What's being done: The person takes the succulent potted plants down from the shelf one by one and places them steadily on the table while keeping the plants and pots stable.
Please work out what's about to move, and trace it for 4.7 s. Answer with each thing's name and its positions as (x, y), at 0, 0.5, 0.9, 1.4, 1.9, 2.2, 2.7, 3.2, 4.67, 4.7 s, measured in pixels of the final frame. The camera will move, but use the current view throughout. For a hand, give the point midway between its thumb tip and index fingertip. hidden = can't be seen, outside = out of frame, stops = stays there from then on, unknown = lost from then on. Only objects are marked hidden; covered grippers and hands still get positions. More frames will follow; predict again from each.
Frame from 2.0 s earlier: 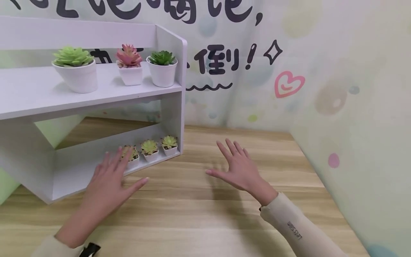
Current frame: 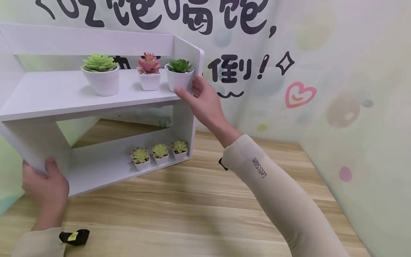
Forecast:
dark green succulent in round white pot: (179, 75) (177, 75) (175, 75) (176, 75) (181, 77) (195, 89) (222, 118) (239, 136) (247, 161) (247, 161)
left hand: (43, 152) (42, 156) (44, 157) (48, 158) stops
right hand: (183, 81) (180, 79) (178, 76) (175, 75) (179, 79) (192, 92) (218, 121) (236, 140) (248, 164) (248, 164)

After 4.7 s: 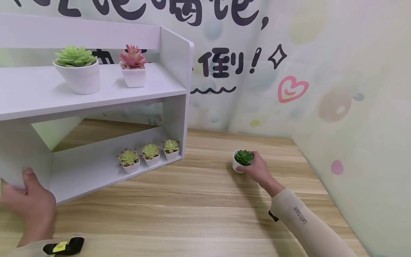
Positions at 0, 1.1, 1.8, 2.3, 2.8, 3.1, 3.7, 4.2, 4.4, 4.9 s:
pink succulent in square white pot: (133, 67) (133, 67) (133, 67) (133, 67) (133, 67) (133, 67) (133, 66) (133, 66) (135, 66) (156, 68)
right hand: (242, 161) (244, 153) (218, 140) (180, 113) (151, 84) (148, 71) (133, 66) (129, 67) (131, 69) (152, 71)

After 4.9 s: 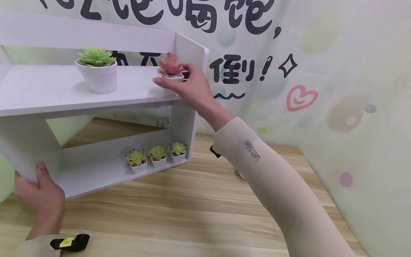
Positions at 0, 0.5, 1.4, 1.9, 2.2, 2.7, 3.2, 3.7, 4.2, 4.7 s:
pink succulent in square white pot: (171, 71) (205, 102) (225, 146) (226, 159) (226, 162) (226, 164) (225, 163) (221, 167) stops
right hand: (166, 74) (198, 100) (218, 146) (221, 159) (221, 164) (222, 165) (220, 165) (227, 150) (204, 132) (166, 99)

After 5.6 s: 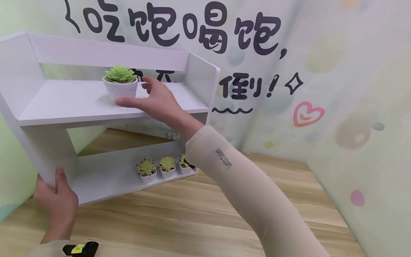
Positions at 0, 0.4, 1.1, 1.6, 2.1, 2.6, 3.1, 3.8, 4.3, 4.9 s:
light green succulent in round white pot: (121, 85) (121, 84) (122, 85) (155, 97) (183, 122) (202, 140) (210, 154) (212, 168) (210, 170) (209, 172)
right hand: (131, 89) (117, 86) (119, 86) (151, 97) (178, 122) (197, 140) (206, 155) (209, 168) (208, 170) (207, 173)

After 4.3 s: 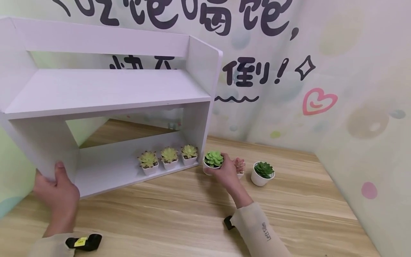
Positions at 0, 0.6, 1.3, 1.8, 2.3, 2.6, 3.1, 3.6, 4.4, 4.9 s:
right hand: (211, 161) (211, 164) (207, 155) (192, 157) (189, 156) (189, 156) (190, 157) (189, 159) (187, 163) (186, 167)

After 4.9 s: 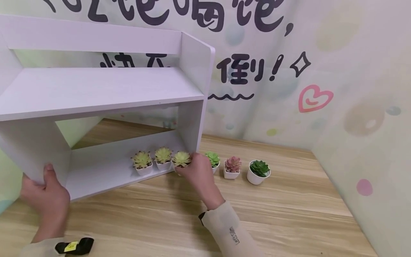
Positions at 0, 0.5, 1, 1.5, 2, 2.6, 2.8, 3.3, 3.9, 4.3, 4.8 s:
small yellow-green succulent in square white pot: (182, 161) (189, 173) (208, 183) (236, 190) (254, 191) (259, 193) stops
left hand: (44, 160) (44, 161) (44, 160) (42, 160) (31, 158) (34, 160) (33, 160) (29, 159) (31, 158) (28, 158) (38, 159)
right hand: (180, 167) (189, 177) (209, 184) (236, 189) (253, 190) (258, 192) (256, 192) (259, 193) (266, 191) (247, 191) (214, 187)

